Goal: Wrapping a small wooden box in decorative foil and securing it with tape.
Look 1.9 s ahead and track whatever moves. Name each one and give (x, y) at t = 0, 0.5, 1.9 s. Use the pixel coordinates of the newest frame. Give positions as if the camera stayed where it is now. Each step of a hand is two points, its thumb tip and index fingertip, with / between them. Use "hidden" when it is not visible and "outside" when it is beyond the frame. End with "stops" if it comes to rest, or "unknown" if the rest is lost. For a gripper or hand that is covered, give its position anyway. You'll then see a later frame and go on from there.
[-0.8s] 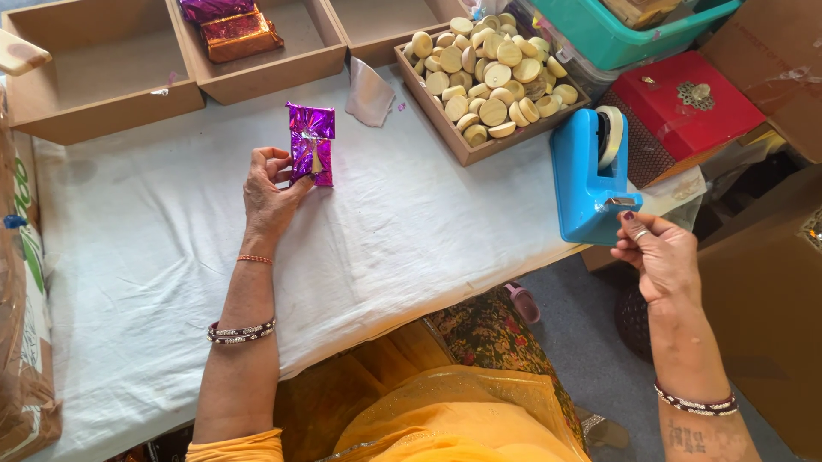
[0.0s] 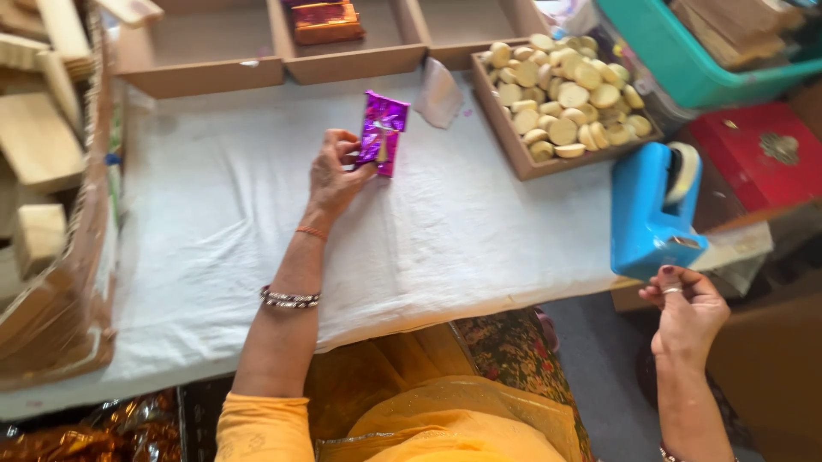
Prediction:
small piece of clear tape: (667, 267) (411, 177) (389, 154)
left hand: (378, 162)/(354, 138) (386, 169)/(364, 143) (388, 161)/(383, 153)
right hand: (667, 266)/(666, 269) (415, 180)/(416, 179) (390, 153)/(395, 156)

